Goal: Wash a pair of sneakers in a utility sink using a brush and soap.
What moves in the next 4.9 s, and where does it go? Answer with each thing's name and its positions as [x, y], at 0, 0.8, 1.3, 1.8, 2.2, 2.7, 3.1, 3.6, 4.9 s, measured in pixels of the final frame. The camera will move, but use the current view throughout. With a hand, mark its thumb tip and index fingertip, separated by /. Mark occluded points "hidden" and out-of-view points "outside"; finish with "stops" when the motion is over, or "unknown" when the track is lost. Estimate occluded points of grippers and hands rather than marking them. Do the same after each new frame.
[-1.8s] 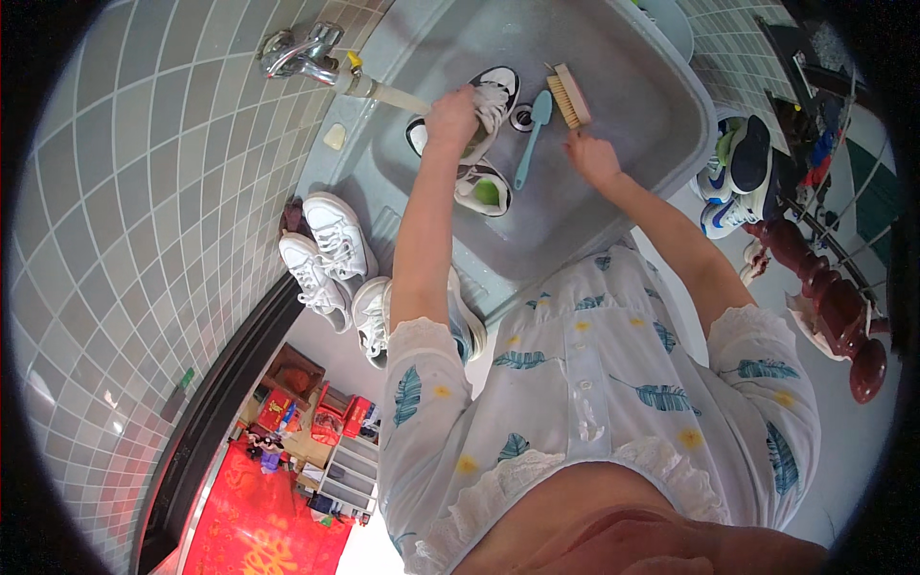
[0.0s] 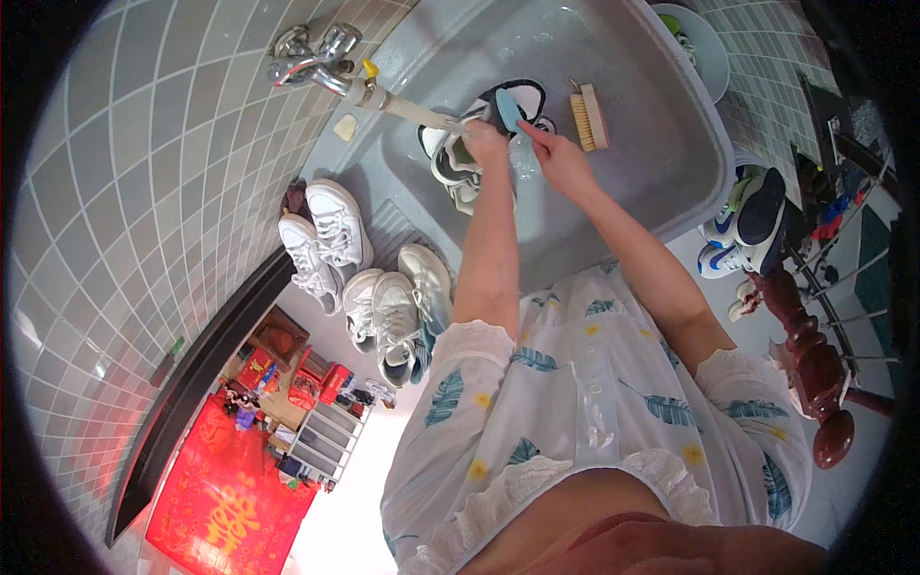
black and white sneaker: [499, 114] [531, 111] [544, 105] [537, 116] [534, 110] [541, 111] [549, 103] [534, 98] [538, 108]
light blue long-handled brush: [522, 126] [526, 140] [547, 90] [551, 145] [561, 113] [591, 96] [602, 96] [569, 103] [616, 96]
left hand: [473, 112]/[473, 119] [513, 98]/[521, 99] [536, 96]/[544, 99] [529, 97]/[536, 104] [535, 91]/[537, 96] [553, 93]/[549, 97] [582, 119]/[564, 116] [515, 66]/[535, 74] [502, 72]/[527, 72]
right hand: [536, 145]/[520, 125] [545, 168]/[541, 143] [556, 109]/[554, 82] [562, 181]/[558, 157] [565, 138]/[564, 110] [582, 120]/[588, 93] [588, 119]/[599, 93] [553, 126]/[568, 101] [582, 119]/[593, 89]

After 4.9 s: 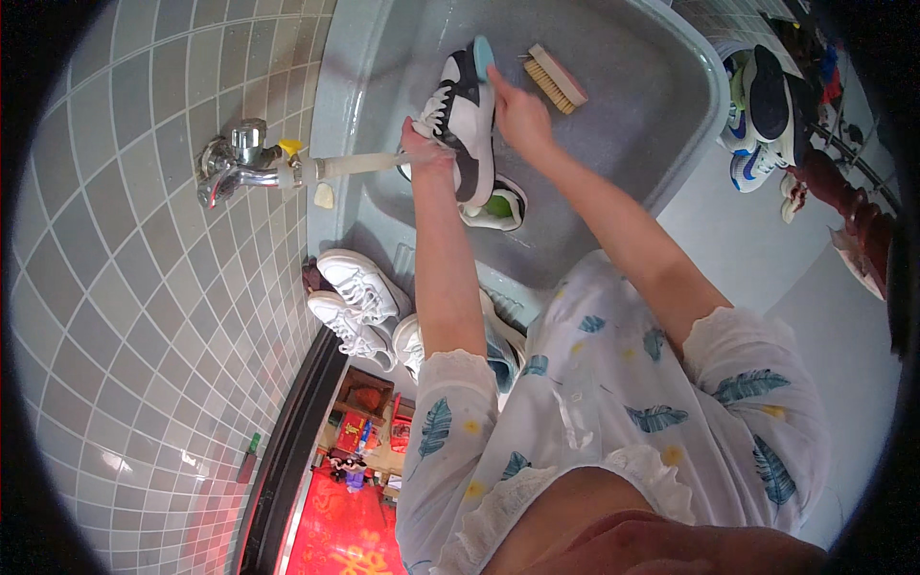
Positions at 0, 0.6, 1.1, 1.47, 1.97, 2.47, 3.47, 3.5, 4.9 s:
black and white sneaker: [463, 124] [458, 129] [463, 125] [464, 119] [453, 110] [449, 114] [508, 159] [501, 160] [450, 186]
light blue long-handled brush: [493, 75] [493, 167] [477, 93] [492, 69] [489, 143] [510, 83] [479, 115] [485, 129] [462, 121]
left hand: [407, 115]/[429, 98] [408, 124]/[429, 108] [411, 119]/[433, 103] [406, 121]/[430, 105] [443, 87]/[457, 85] [483, 119]/[470, 119] [505, 187]/[501, 164] [503, 190]/[498, 166] [465, 169]/[470, 159]
right hand: [503, 108]/[492, 74] [512, 179]/[489, 153] [504, 137]/[476, 98] [506, 107]/[491, 68] [505, 152]/[490, 119] [514, 119]/[501, 91] [513, 149]/[488, 124] [515, 154]/[489, 129] [484, 147]/[458, 121]

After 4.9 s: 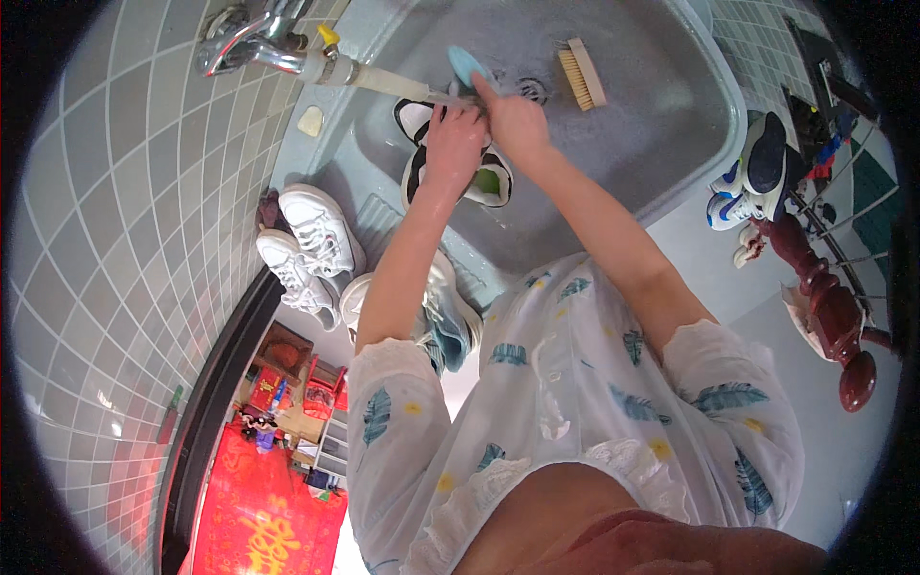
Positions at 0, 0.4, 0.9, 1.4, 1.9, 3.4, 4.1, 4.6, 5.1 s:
black and white sneaker: [448, 144] [451, 135] [449, 142] [462, 96] [458, 101] [453, 101] [448, 95] stops
light blue long-handled brush: [482, 83] [482, 52] [483, 88] [542, 102] [520, 103] [498, 100] [485, 93] [507, 87] [467, 90]
left hand: [470, 131]/[478, 122] [459, 133]/[471, 120] [459, 138]/[469, 125] [474, 108]/[476, 105] [477, 120]/[477, 101] [450, 101]/[441, 91] [440, 97]/[429, 88] [443, 93]/[433, 83] [443, 89]/[432, 78]
right hand: [496, 115]/[478, 82] [491, 90]/[476, 59] [495, 120]/[476, 88] [566, 103]/[531, 90] [551, 112]/[528, 97] [509, 111]/[497, 97] [511, 101]/[490, 85] [530, 91]/[506, 78] [488, 92]/[458, 78]

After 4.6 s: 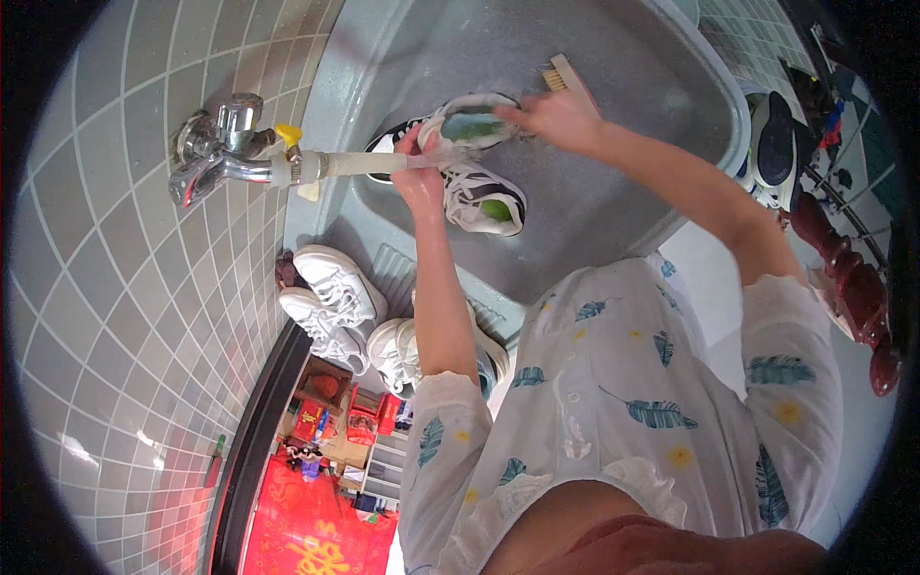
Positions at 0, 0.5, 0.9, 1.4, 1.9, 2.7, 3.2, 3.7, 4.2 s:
black and white sneaker: [444, 135] [438, 132] [431, 138] [437, 143] [423, 151] [436, 142] [432, 143] [447, 134] [460, 139]
light blue long-handled brush: [497, 119] [457, 129] [457, 125] [496, 126] [453, 141] [472, 141] [480, 129] [474, 143] [554, 150]
left hand: [434, 136]/[422, 127] [432, 133]/[420, 123] [434, 133]/[422, 125] [436, 159]/[425, 149] [444, 158]/[429, 146] [436, 154]/[427, 146] [430, 150]/[420, 143] [437, 138]/[422, 88] [474, 158]/[455, 126]
right hand: [521, 120]/[495, 110] [480, 127]/[447, 118] [474, 121]/[455, 110] [505, 128]/[498, 125] [470, 145]/[462, 137] [499, 136]/[484, 127] [504, 136]/[488, 124] [494, 148]/[484, 134] [592, 174]/[594, 163]

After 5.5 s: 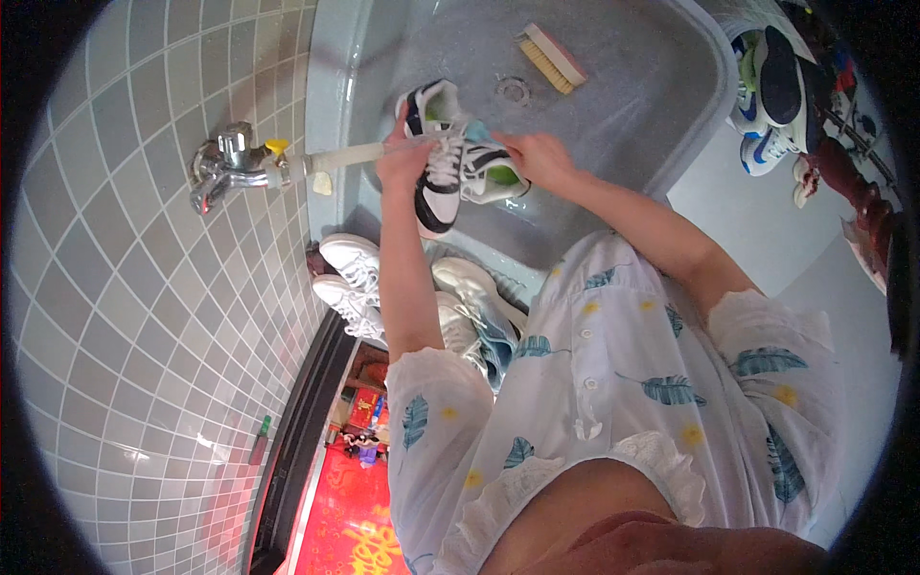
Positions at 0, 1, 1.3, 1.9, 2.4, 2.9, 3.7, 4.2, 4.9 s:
black and white sneaker: [436, 155] [452, 131] [399, 83] [437, 62] [470, 31] [459, 46] [458, 65] [471, 61] [461, 59]
light blue long-handled brush: [493, 139] [502, 133] [479, 125] [480, 107] [480, 100] [470, 126] [463, 107] [484, 127] [494, 91]
left hand: [443, 138]/[405, 103] [449, 129]/[462, 97] [457, 89]/[454, 77] [435, 121]/[446, 106] [438, 87]/[471, 65] [425, 96]/[447, 81] [453, 121]/[464, 101] [463, 116]/[480, 100] [436, 125]/[451, 106]
right hand: [518, 161]/[503, 145] [529, 145]/[525, 137] [493, 134]/[501, 132] [497, 111]/[481, 102] [496, 110]/[475, 94] [494, 139]/[477, 119] [471, 113]/[461, 95] [498, 148]/[487, 128] [517, 104]/[494, 75]

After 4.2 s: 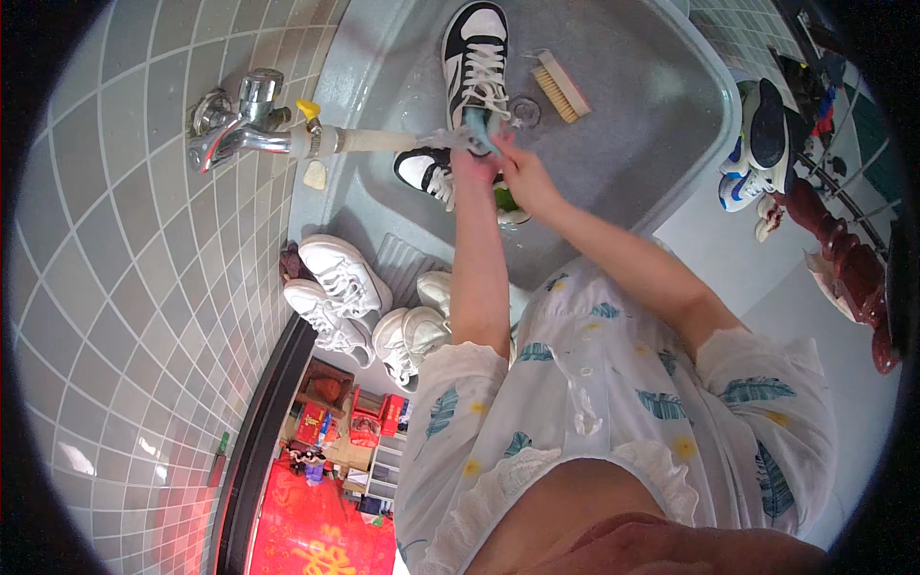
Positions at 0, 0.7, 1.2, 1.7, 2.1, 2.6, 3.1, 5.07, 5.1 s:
black and white sneaker: [477, 75] [469, 71] [460, 79] [462, 67] [468, 68] [537, 118] [536, 221] outside outside
light blue long-handled brush: [490, 142] [508, 107] [544, 167] [592, 126] stops
left hand: [460, 129]/[479, 115] [431, 134]/[449, 117] [431, 138]/[451, 125] [448, 113]/[441, 105] [456, 99]/[468, 86] [480, 120]/[492, 115] [496, 174]/[530, 164] [606, 152]/[603, 127] [596, 160]/[594, 137]
right hand: [500, 165]/[490, 143] [529, 123]/[511, 91] [580, 195]/[555, 165] [456, 107]/[447, 93] [484, 100]/[487, 89] [595, 207]/[597, 198] [586, 121]/[541, 131] [731, 14]/outside [716, 3]/outside

